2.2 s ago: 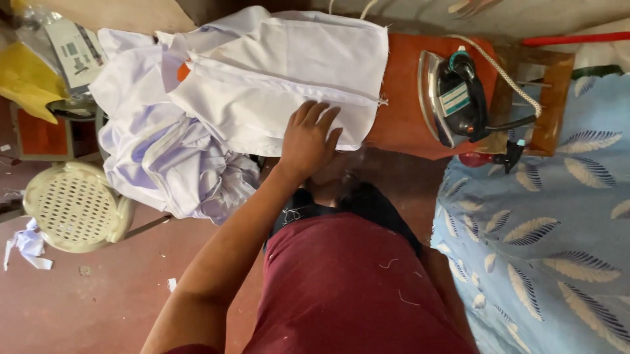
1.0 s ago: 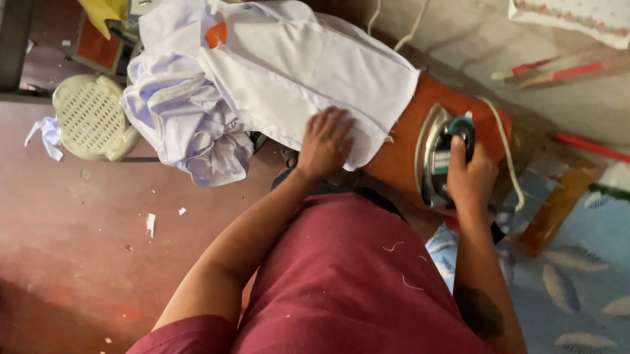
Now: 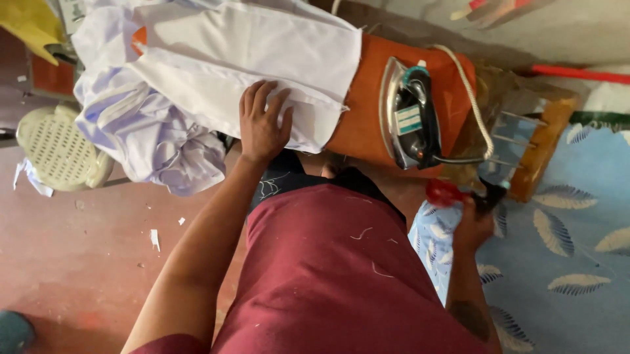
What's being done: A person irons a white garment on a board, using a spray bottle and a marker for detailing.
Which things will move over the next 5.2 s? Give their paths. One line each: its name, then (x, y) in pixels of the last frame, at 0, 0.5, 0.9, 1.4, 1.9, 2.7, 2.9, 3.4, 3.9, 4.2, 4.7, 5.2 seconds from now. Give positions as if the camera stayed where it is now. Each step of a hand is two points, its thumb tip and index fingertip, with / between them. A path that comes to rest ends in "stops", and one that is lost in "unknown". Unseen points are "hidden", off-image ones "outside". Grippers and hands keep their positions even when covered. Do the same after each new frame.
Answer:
black and silver clothes iron: (409, 114) (409, 114) (409, 114) (409, 114) (409, 114) (409, 114) (409, 114) (409, 114) (409, 114) (409, 114) (361, 124) (355, 142)
red spray bottle: (461, 195) (450, 227) (316, 157) (223, 115) (215, 111) (338, 169) (413, 216) (461, 191) (470, 185) stops
left hand: (290, 104)/(288, 90) (243, 93)/(237, 76) (202, 81)/(192, 61) (136, 46)/(134, 41) (164, 31)/(155, 64) (183, 61)/(166, 47) (278, 103)/(280, 87) (329, 131)/(332, 105) (311, 121)/(310, 100) (310, 114)/(310, 97) (307, 118)/(307, 102) (298, 105)/(302, 98)
right hand: (470, 200)/(478, 199) (475, 204)/(465, 196) (299, 120)/(291, 110) (185, 84)/(195, 102) (177, 79)/(188, 96) (318, 141)/(322, 151) (409, 192)/(414, 184) (470, 186)/(487, 182) (487, 157)/(485, 149) (416, 97)/(419, 116) (353, 130)/(380, 140) (346, 148)/(375, 159)

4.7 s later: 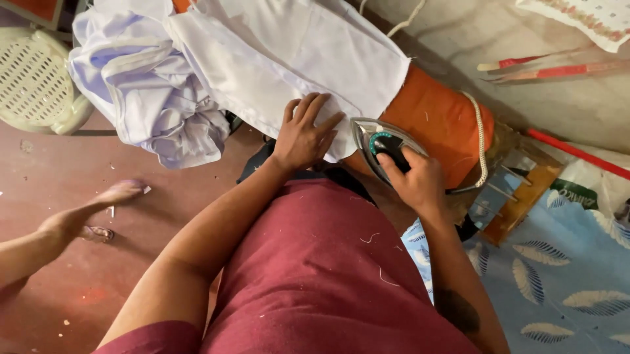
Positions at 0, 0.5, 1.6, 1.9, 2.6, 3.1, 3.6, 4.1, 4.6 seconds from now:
black and silver clothes iron: (386, 149) (377, 165) (368, 132) (347, 114) (307, 85) (281, 67) (296, 81) (281, 65) (242, 39)
white button-up shirt: (295, 69) (295, 69) (295, 69) (301, 64) (300, 56) (297, 49) (301, 51) (295, 51) (294, 49)
left hand: (334, 128)/(339, 114) (332, 115)/(337, 110) (248, 50)/(216, 19) (234, 23)/(188, 2) (214, 8)/outside (220, 15)/(174, 22) (231, 23)/(199, 28) (217, 1)/(202, 5) (208, 4)/outside
right hand: (380, 154)/(401, 169) (371, 170)/(394, 186) (364, 139)/(383, 146) (342, 119)/(367, 131) (298, 89)/(321, 97) (268, 68)/(293, 75) (284, 83)/(307, 92) (269, 65)/(291, 73) (225, 32)/(255, 42)

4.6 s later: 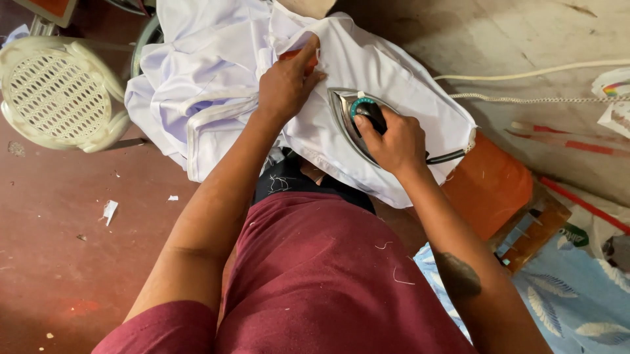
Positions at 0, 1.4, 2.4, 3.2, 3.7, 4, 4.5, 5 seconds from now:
black and silver clothes iron: (362, 118) (348, 116) (378, 132) (350, 108) (345, 112) (343, 106) (381, 142) (394, 151)
left hand: (322, 76)/(317, 46) (312, 69)/(305, 70) (326, 79)/(319, 77) (309, 70)/(311, 55) (291, 74)/(292, 63) (289, 75)/(285, 62) (320, 87)/(303, 79) (325, 86)/(310, 90)
right hand: (359, 119)/(371, 120) (340, 103)/(357, 121) (373, 135)/(381, 134) (341, 97)/(353, 110) (337, 103)/(350, 116) (331, 88)/(356, 114) (372, 135)/(391, 153) (385, 148)/(411, 166)

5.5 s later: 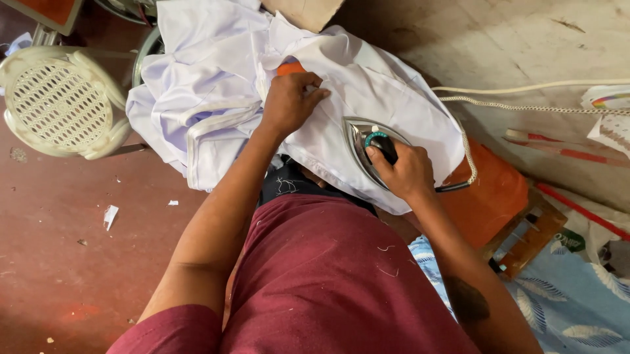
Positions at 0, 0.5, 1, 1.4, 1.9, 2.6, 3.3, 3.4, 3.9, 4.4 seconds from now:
black and silver clothes iron: (376, 148) (355, 130) (340, 117) (340, 123) (352, 134) (356, 133) (353, 136) (377, 154) (417, 189) (423, 183)
white button-up shirt: (366, 116) (366, 116) (364, 115) (360, 114) (363, 116) (363, 116) (368, 119) (368, 118) (376, 126) (375, 121)
left hand: (323, 93)/(320, 84) (309, 92)/(316, 75) (293, 90)/(294, 58) (285, 91)/(285, 62) (309, 90)/(299, 84) (311, 91)/(308, 86) (311, 89)/(299, 87) (316, 95)/(302, 90) (321, 92)/(309, 92) (322, 97)/(308, 101)
right hand: (367, 144)/(393, 163) (346, 123)/(372, 143) (329, 106)/(347, 124) (329, 113)/(354, 132) (342, 124)/(364, 146) (350, 128)/(365, 140) (343, 128)/(355, 137) (369, 153)/(379, 160) (421, 196)/(429, 205) (426, 186)/(435, 196)

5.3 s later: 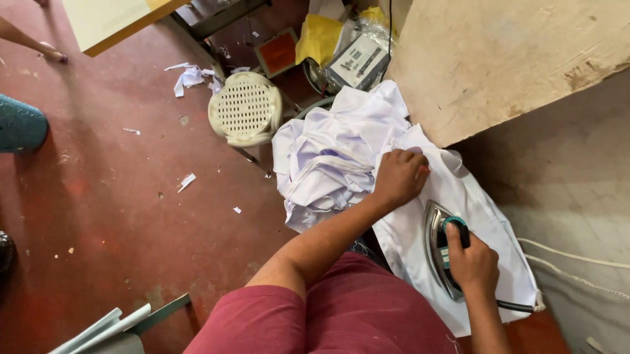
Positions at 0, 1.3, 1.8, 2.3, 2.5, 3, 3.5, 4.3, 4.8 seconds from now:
black and silver clothes iron: (446, 246) hidden hidden hidden outside outside (470, 279) outside outside
white button-up shirt: (448, 226) (445, 223) (445, 223) (445, 223) (445, 223) (445, 223) (445, 223) (444, 225) (432, 221)
left hand: (428, 174)/(424, 170) (450, 290)/(466, 267) (441, 309)/(463, 293) (435, 308)/(457, 297) (436, 318)/(454, 304) (442, 304)/(446, 301) (414, 247)/(420, 243) (426, 180)/(431, 159) (390, 205)/(391, 201)

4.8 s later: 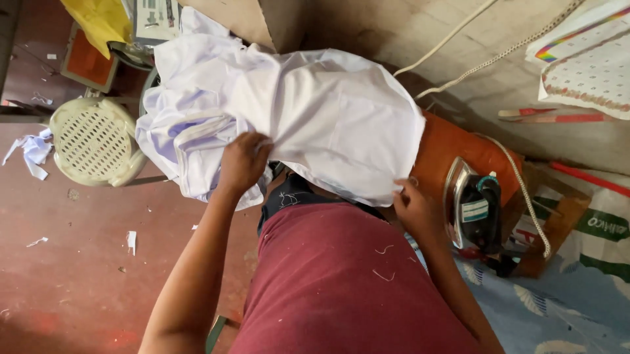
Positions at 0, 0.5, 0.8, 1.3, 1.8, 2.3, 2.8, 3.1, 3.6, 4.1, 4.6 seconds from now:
white button-up shirt: (330, 123) (324, 131) (329, 140) (368, 128) (323, 90) (329, 122) (333, 124) (326, 136) (328, 128) (334, 125) (334, 126)
left hand: (270, 144)/(269, 140) (263, 183)/(262, 179) (266, 204)/(262, 201) (272, 87)/(267, 96) (310, 106)/(302, 76) (284, 170)/(288, 164) (296, 130)/(295, 115) (258, 172)/(258, 166) (290, 153)/(289, 126) (288, 127)/(274, 95) (271, 135)/(249, 103)
right hand: (394, 190)/(397, 182) (399, 172)/(405, 169) (401, 229)/(401, 227) (486, 150)/(493, 145) (377, 157)/(389, 133) (386, 197)/(386, 194) (379, 162)/(381, 148) (374, 217)/(372, 217) (368, 195)/(374, 171) (363, 167)/(370, 144) (365, 196)/(371, 170)

